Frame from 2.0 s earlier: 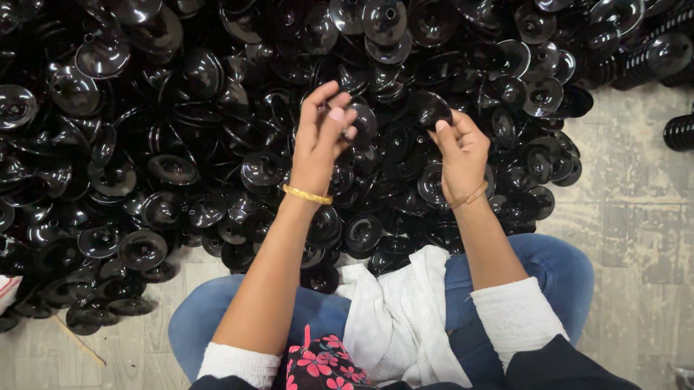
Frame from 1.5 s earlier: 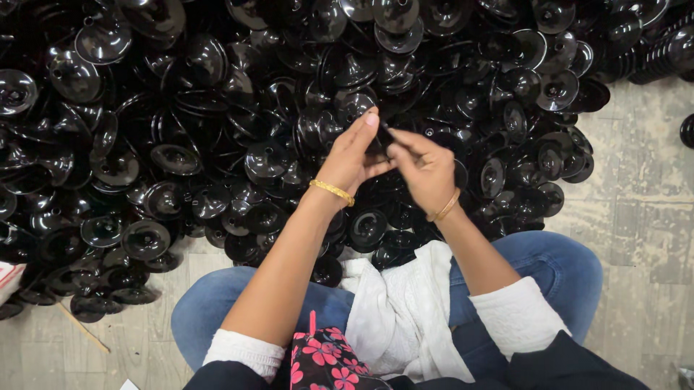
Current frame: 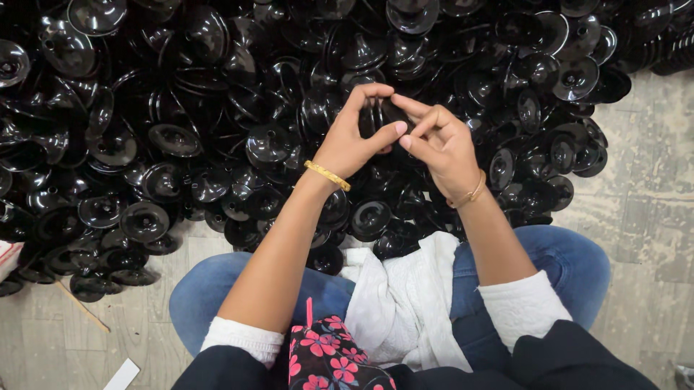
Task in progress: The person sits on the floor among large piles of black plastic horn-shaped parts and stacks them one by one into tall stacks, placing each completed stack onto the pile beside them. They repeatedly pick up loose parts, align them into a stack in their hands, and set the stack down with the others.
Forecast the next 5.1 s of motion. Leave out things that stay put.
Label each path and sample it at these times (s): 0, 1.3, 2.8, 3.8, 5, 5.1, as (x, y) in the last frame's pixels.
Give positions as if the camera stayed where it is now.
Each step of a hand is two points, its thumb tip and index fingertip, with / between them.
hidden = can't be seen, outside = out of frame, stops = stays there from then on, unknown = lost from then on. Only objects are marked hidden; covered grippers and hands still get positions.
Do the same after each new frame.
left hand: (402, 129)/(390, 93) (380, 103)/(371, 90) (381, 105)/(371, 91) (395, 116)/(394, 99) (376, 102)/(385, 96) (377, 103)/(389, 98)
right hand: (405, 141)/(415, 134) (512, 104)/(534, 82) (415, 156)/(410, 128) (443, 111)/(441, 100) (449, 108)/(453, 87) (448, 112)/(455, 90)

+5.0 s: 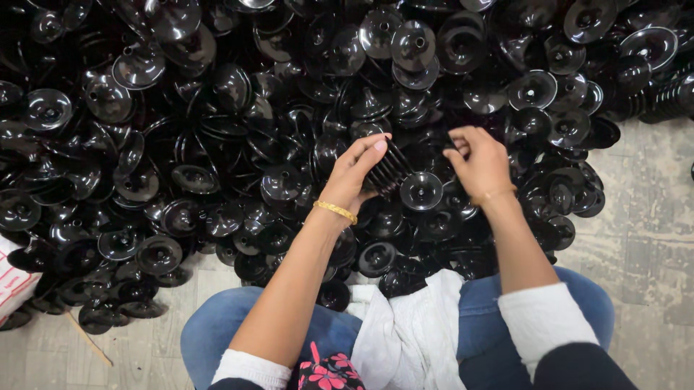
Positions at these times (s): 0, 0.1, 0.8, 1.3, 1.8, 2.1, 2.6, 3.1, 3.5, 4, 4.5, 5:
stack of black plastic horn parts: (387, 169) (387, 169) (390, 172) (384, 163) (392, 167) (389, 169) (391, 167) (391, 173) (393, 172) (401, 170) (674, 215) outside
black plastic horn part: hidden hidden hidden hidden hidden hidden (515, 121) (410, 146) hidden hidden hidden hidden
left hand: (381, 146)/(389, 139) (382, 147)/(393, 141) (380, 149)/(393, 138) (366, 140)/(380, 134) (373, 147)/(386, 135) (367, 138)/(391, 131) (373, 142)/(392, 136) (370, 151)/(392, 132) (372, 147)/(399, 130) (364, 139)/(394, 135) (375, 136)/(389, 127) (377, 141)/(391, 136)
right hand: (449, 150)/(452, 131) (449, 154)/(455, 134) (422, 174)/(412, 150) (422, 174)/(422, 147) (428, 168)/(420, 150) (431, 179)/(416, 156) (508, 124)/(515, 114) (432, 162)/(425, 146) (435, 169)/(430, 153) (391, 216)/(390, 162) (672, 210)/outside (656, 174)/(663, 175)

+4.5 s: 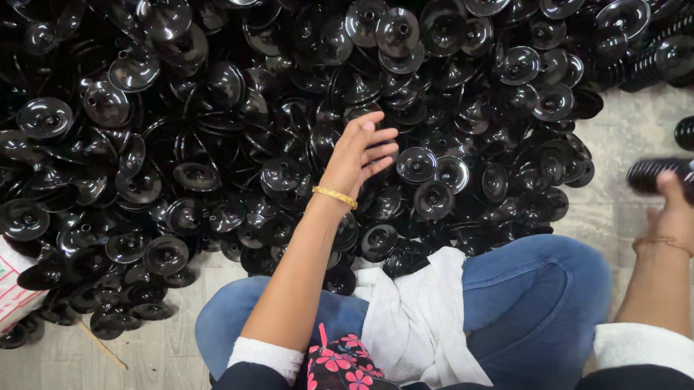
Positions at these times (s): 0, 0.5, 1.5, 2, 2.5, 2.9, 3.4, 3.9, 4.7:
stack of black plastic horn parts: (659, 177) (693, 168) (693, 168) hidden hidden hidden hidden hidden hidden
left hand: (367, 123)/(380, 115) (369, 128)/(382, 123) (394, 144)/(385, 115) (395, 159)/(381, 112) (411, 161)/(391, 117) (394, 148)/(383, 115) (399, 152)/(380, 111) (389, 147)/(382, 115) (410, 163)/(386, 123)
right hand: (658, 174)/(681, 172) (641, 142)/(649, 143) (419, 159)/(402, 129) (430, 155)/(425, 120) (438, 134)/(449, 112) (416, 164)/(409, 143) (413, 138)/(415, 122) (412, 155)/(399, 138) (473, 111)/(477, 92)

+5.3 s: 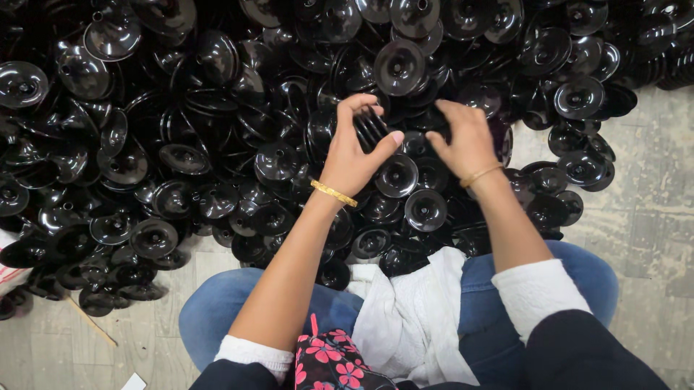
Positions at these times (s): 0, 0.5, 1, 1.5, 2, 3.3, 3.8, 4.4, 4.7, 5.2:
stack of black plastic horn parts: (371, 128) (385, 136) (382, 133) (370, 123) (386, 135) (394, 145) (399, 141) stops
black plastic horn part: hidden (423, 114) (396, 133) hidden hidden hidden hidden hidden hidden hidden
left hand: (399, 138)/(370, 98) (411, 151)/(385, 101) (403, 137)/(381, 96) (393, 120)/(376, 102) (385, 119)/(386, 101) (399, 128)/(401, 111) (391, 124)/(400, 104) (375, 116)/(394, 107) (376, 114)/(399, 114) (377, 115)/(400, 112)
right hand: (435, 133)/(440, 104) (438, 122)/(438, 105) (413, 153)/(413, 132) (419, 92)/(400, 66) (418, 156)/(403, 124) (479, 120)/(476, 106) (440, 142)/(434, 124) (427, 153)/(424, 121) (429, 149)/(427, 119) (413, 161)/(425, 119)

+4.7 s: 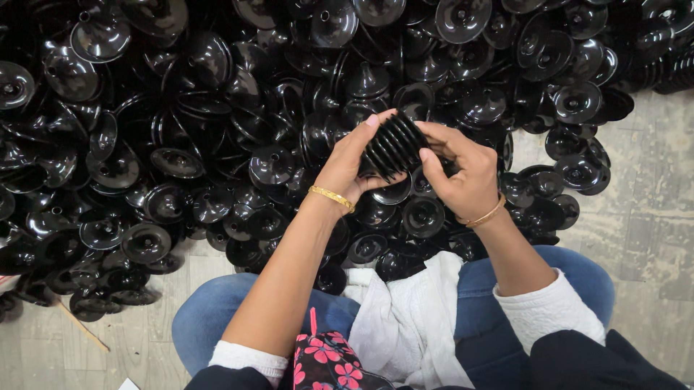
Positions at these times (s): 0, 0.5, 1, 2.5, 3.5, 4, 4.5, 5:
stack of black plastic horn parts: (394, 146) (396, 145) (394, 152) (386, 163) (387, 152) (435, 138) (655, 197) outside
left hand: (371, 116)/(395, 115) (373, 117)/(396, 113) (385, 134)/(395, 116) (381, 125)/(397, 131) (366, 113)/(399, 116) (375, 115)/(402, 118) (391, 146)/(393, 130) (390, 160)/(391, 154)
right hand: (425, 152)/(423, 121) (409, 164)/(421, 122) (403, 176)/(414, 129) (403, 119)/(404, 90) (424, 173)/(422, 117) (424, 186)/(449, 130) (662, 186)/(679, 180) (628, 182)/(667, 153)

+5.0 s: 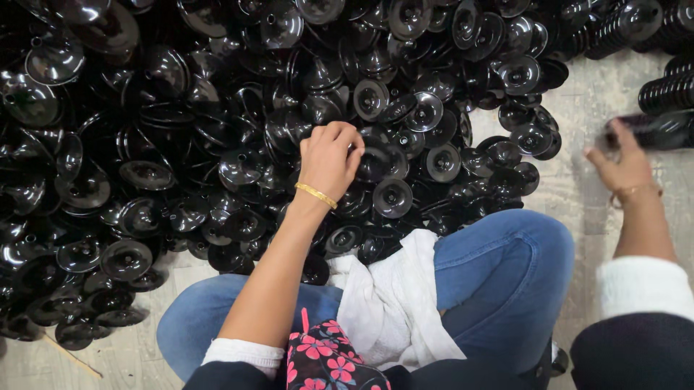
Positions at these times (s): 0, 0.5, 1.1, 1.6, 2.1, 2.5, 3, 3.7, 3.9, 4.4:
stack of black plastic horn parts: (648, 132) (659, 124) (663, 98) outside outside outside stops
left hand: (358, 153)/(358, 146) (341, 135)/(339, 123) (341, 175)/(317, 133) (323, 176)/(302, 128) (321, 173)/(298, 127) (326, 168)/(305, 123) (341, 167)/(320, 122) (342, 161)/(333, 134) (316, 151)/(311, 125) (304, 291)/(308, 286)
right hand: (585, 148)/(615, 117) (575, 145)/(607, 124) (631, 93)/outside (668, 150)/outside (658, 59)/outside (562, 79)/(564, 58) (617, 22)/(630, 11) (441, 79)/(429, 47) (447, 126)/(447, 95) (402, 146)/(404, 109)

